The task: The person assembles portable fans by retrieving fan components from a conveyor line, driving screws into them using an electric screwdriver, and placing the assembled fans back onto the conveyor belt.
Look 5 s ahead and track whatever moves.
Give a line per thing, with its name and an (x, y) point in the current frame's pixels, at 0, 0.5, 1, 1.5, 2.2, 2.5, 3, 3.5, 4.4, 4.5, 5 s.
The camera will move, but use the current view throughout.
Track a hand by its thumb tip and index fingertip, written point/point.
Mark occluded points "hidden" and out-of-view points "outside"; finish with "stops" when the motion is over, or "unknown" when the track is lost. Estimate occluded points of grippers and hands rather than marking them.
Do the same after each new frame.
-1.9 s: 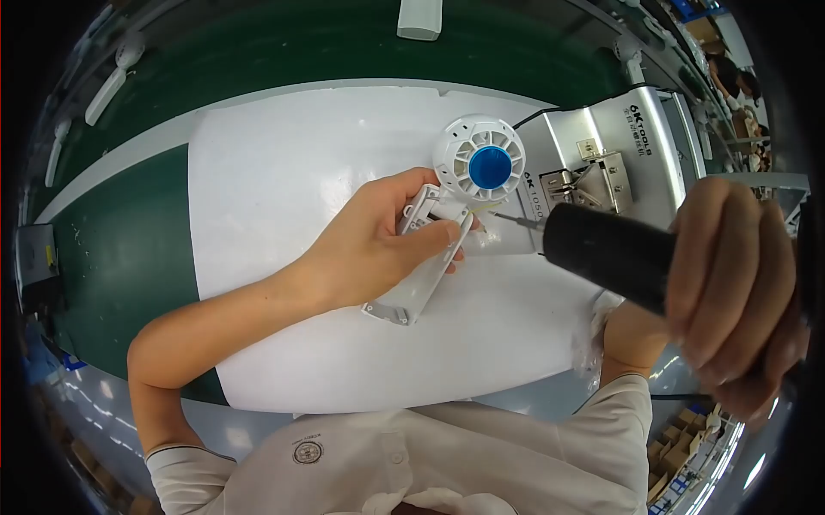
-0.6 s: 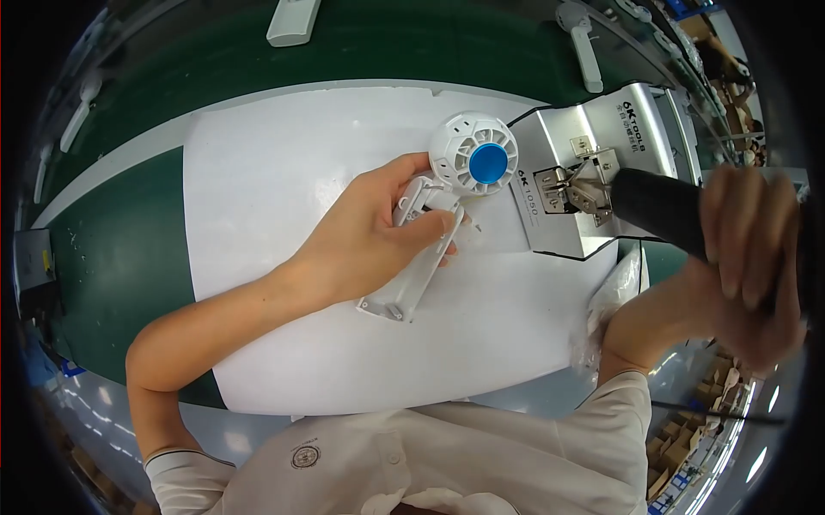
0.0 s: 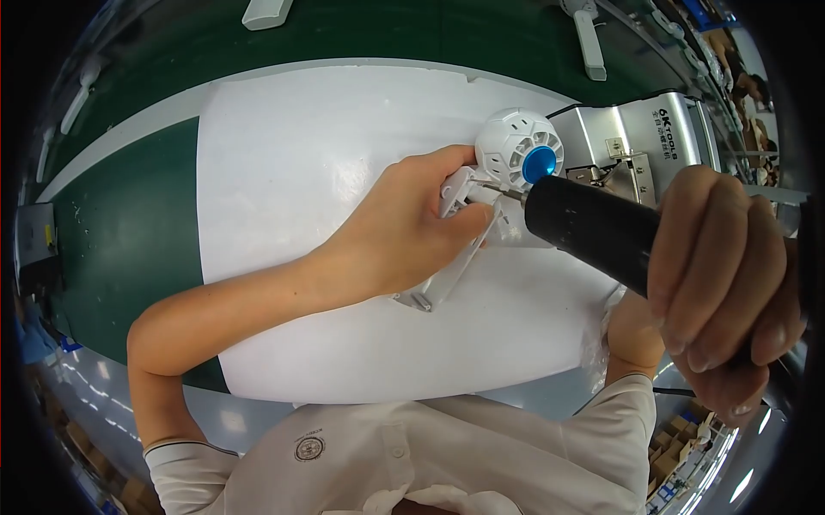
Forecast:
black electric screwdriver: (619, 239) (586, 224) (725, 295) (735, 294) (738, 267) (727, 218) (632, 286) (561, 331) (562, 337) (562, 336) (596, 325)
white handheld fan: (474, 206) (474, 203) (225, 96) (106, 76) stops
white handheld fan: (267, 12) (267, 12) (267, 12) (167, 17) (475, 174) (467, 202) (472, 200) (461, 188) (457, 190) stops
left hand: (477, 215)/(491, 187) (471, 221)/(484, 191) outside (181, 1)/(170, 23) (462, 210)/(461, 156) (478, 215)/(468, 198) (481, 212)/(470, 200) (469, 207)/(452, 183) (461, 219)/(463, 209) stops
right hand: (665, 413)/(721, 355) (647, 375)/(703, 324) unknown

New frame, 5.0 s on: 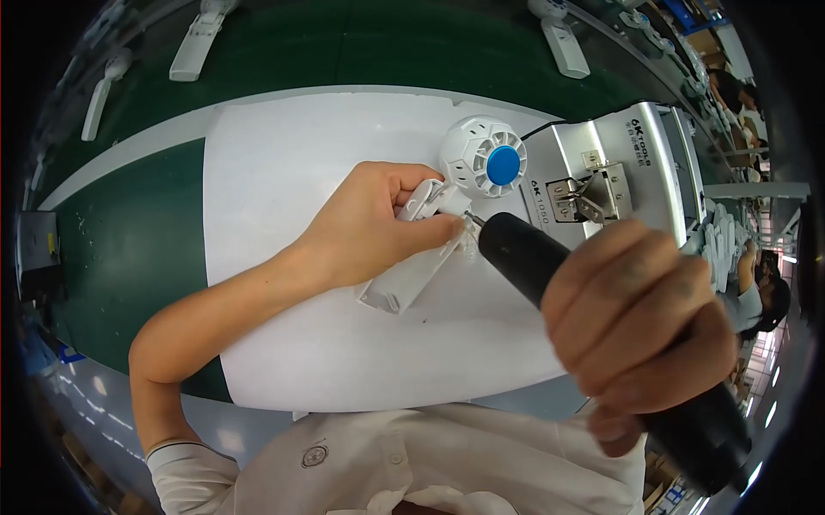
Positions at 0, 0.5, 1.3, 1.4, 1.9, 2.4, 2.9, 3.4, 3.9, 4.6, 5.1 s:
black electric screwdriver: (574, 299) (668, 200) (562, 199) (565, 199) (676, 228) (647, 253) (624, 248) (585, 274) (585, 338) (688, 330) (736, 283)
white handheld fan: (447, 210) (453, 210) (477, 197) (478, 198) (456, 154) (484, 215) (490, 216) (481, 217) (496, 198) (142, 55) (135, 60)
white handheld fan: (561, 36) (561, 36) (561, 36) (561, 36) (561, 36) (561, 36) (561, 36) (561, 36) (561, 36) (561, 36) outside
left hand: (451, 230)/(453, 217) (460, 223)/(459, 220) (483, 200)/(478, 206) (484, 202)/(478, 206) (480, 172)/(480, 176) (495, 210)/(500, 221) (495, 209)/(501, 216) (468, 220)/(473, 202) (482, 209)/(500, 151) (158, 37)/(137, 26) outside
right hand: (580, 440)/(641, 408) (768, 219)/(770, 203) (604, 302)/(642, 266) (605, 301)/(645, 263) (739, 335)/(768, 299) (711, 405)/(753, 360) (676, 401)/(724, 354) (606, 446)/(645, 421) (587, 488)/(605, 481) (686, 437)/(701, 434) (766, 317)/(778, 299)

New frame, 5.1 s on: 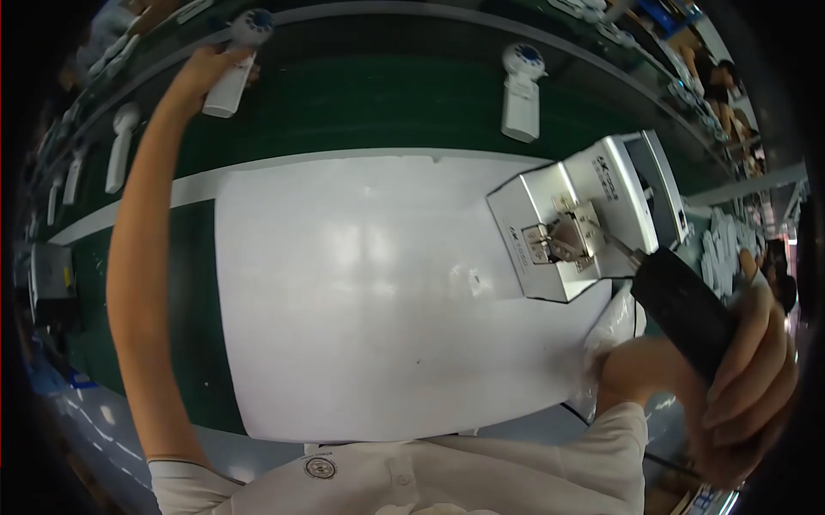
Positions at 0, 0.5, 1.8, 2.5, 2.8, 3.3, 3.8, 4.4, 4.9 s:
black electric screwdriver: (696, 322) (623, 236) (482, 318) (626, 240) (627, 220) (563, 273) (519, 296) (629, 303) (632, 294)
white handheld fan: (239, 64) (436, 267) (447, 271) (446, 250) (444, 245) (456, 242) (443, 246) (358, 65) (324, 90)
white handheld fan: (521, 91) (521, 91) (521, 91) (521, 91) (521, 91) (521, 91) (521, 91) (521, 91) (199, 103)
left hand: (250, 52)/(246, 58) (454, 278)/(455, 269) (435, 281)/(439, 268) (440, 251)/(455, 243) (442, 247)/(453, 231) (455, 251)/(465, 237) (441, 257)/(446, 243) (382, 76)/(361, 52) (212, 92)/(200, 108)
right hand: (733, 354)/(750, 329) (714, 227)/(717, 184) (473, 449)/(514, 421) (712, 276)/(727, 233) (721, 250)/(732, 204) (611, 408)/(650, 362) (524, 417)/(558, 397) (686, 421)/(723, 394) (702, 408)/(732, 380)

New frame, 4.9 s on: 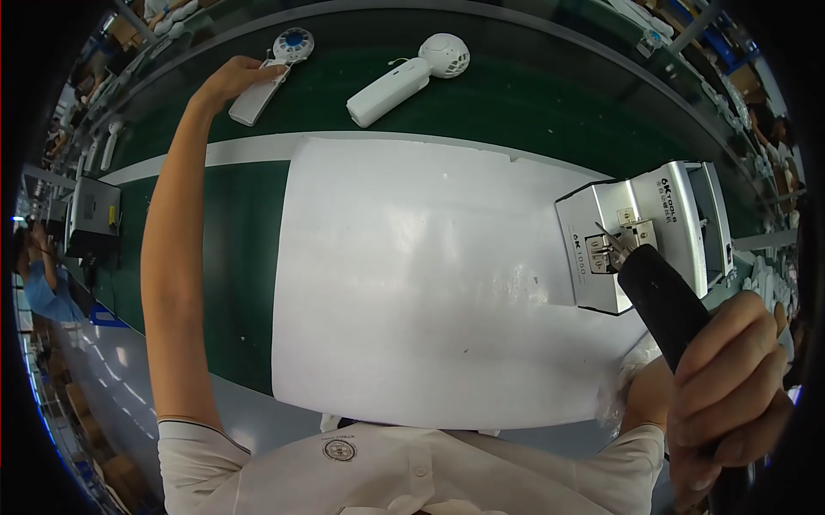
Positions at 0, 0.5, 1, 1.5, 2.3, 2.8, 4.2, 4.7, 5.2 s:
black electric screwdriver: (677, 322) (724, 297) (669, 273) (618, 304) (683, 302) (647, 276) (659, 249) hidden hidden
white handheld fan: (269, 76) (491, 183) (522, 256) (516, 258) (522, 244) (539, 248) (582, 155) (412, 27) (301, 35)
left hand: (280, 69)/(266, 83) (481, 199)/(484, 192) (517, 269)/(530, 251) (513, 272)/(525, 258) (517, 261)/(525, 247) (532, 264)/(534, 254) (539, 190)/(549, 168) (401, 46)/(384, 22) (522, 93)/(525, 71)
right hand: (719, 445)/(750, 422) (770, 322)/(786, 290) (754, 332)/(774, 294) (641, 444)/(689, 404) (753, 361)/(768, 333) (729, 328)/(743, 291) (652, 358)/(683, 351) (763, 395)/(776, 392) unknown

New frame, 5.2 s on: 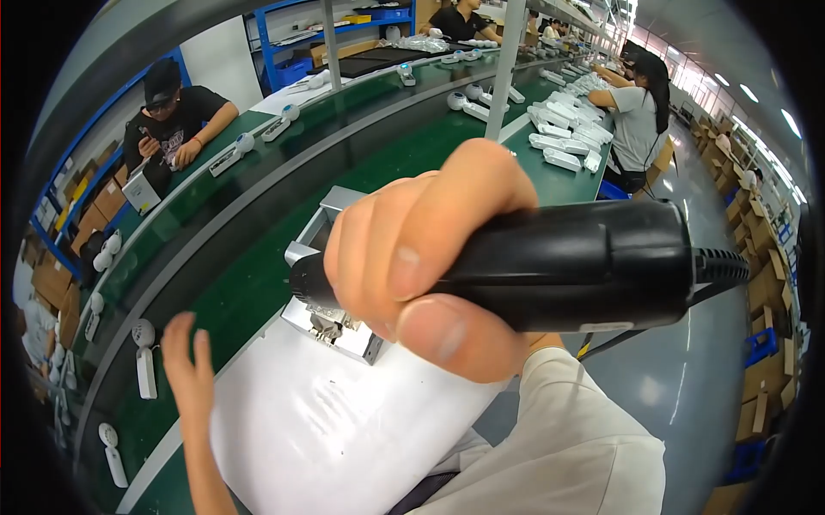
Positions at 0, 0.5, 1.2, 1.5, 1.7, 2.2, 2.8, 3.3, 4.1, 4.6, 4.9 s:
black electric screwdriver: (516, 270) (467, 206) (421, 224) (308, 274) (322, 282) (421, 213) (606, 182) (592, 174) (580, 182) (347, 281) (272, 332)
white handheld fan: (469, 107) (469, 107) (469, 107) (469, 107) (469, 107) (469, 107) (469, 107) (397, 156) (374, 174) (198, 354) (254, 407)
left hand: (201, 338)/(193, 319) (250, 361)/(249, 370) (244, 370)/(245, 358) (244, 371)/(246, 360) (243, 375)/(247, 365) (237, 352)/(239, 338) (365, 183)/(373, 173) (409, 169)/(406, 164) (376, 173)/(360, 172) (221, 340)/(233, 336) (283, 409)/(285, 392)
right hand: (394, 320)/(418, 272) (378, 241)/(393, 186) (349, 252)/(361, 214) (372, 272)/(342, 234) (386, 294)/(366, 247) (532, 162)/(503, 125) (682, 177)/(680, 169) (645, 152)/(648, 156) (649, 146)/(653, 145) (390, 257)/(344, 239) (252, 301)/(238, 277)

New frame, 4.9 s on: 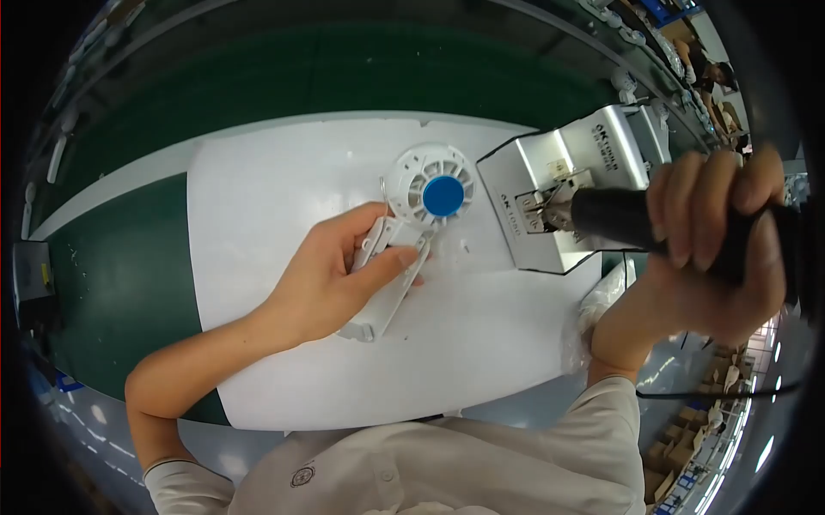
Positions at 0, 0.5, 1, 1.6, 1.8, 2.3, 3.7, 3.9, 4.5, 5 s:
black electric screwdriver: (657, 225) (559, 281) (527, 303) (671, 279) (647, 227) (556, 288) (706, 321) (714, 316) (671, 267) (610, 301)
white handheld fan: (404, 239) (403, 238) (415, 247) (409, 241) (412, 245) (421, 248) (225, 51) stops
white handheld fan: (627, 89) (627, 89) (627, 89) (627, 89) (627, 89) (627, 89) (627, 89) (464, 33) (399, 174) (439, 238)
left hand: (407, 251)/(416, 223) (403, 258)/(413, 234) (417, 269)/(421, 248) (416, 255)/(418, 238) (416, 263)/(418, 245) (423, 264)/(426, 246) (381, 4)/outside (496, 31)/(453, 31) (458, 202)/(458, 188) (459, 257)/(461, 249)
right hand: (764, 243)/(748, 161) (655, 434)/(702, 365) (582, 448)/(625, 397) (731, 367)/(738, 344) (743, 245)/(740, 240) (636, 402)/(658, 365) (735, 422)/(740, 410) (725, 424)/(740, 412) (713, 335)/(733, 309) (696, 363)/(715, 319)

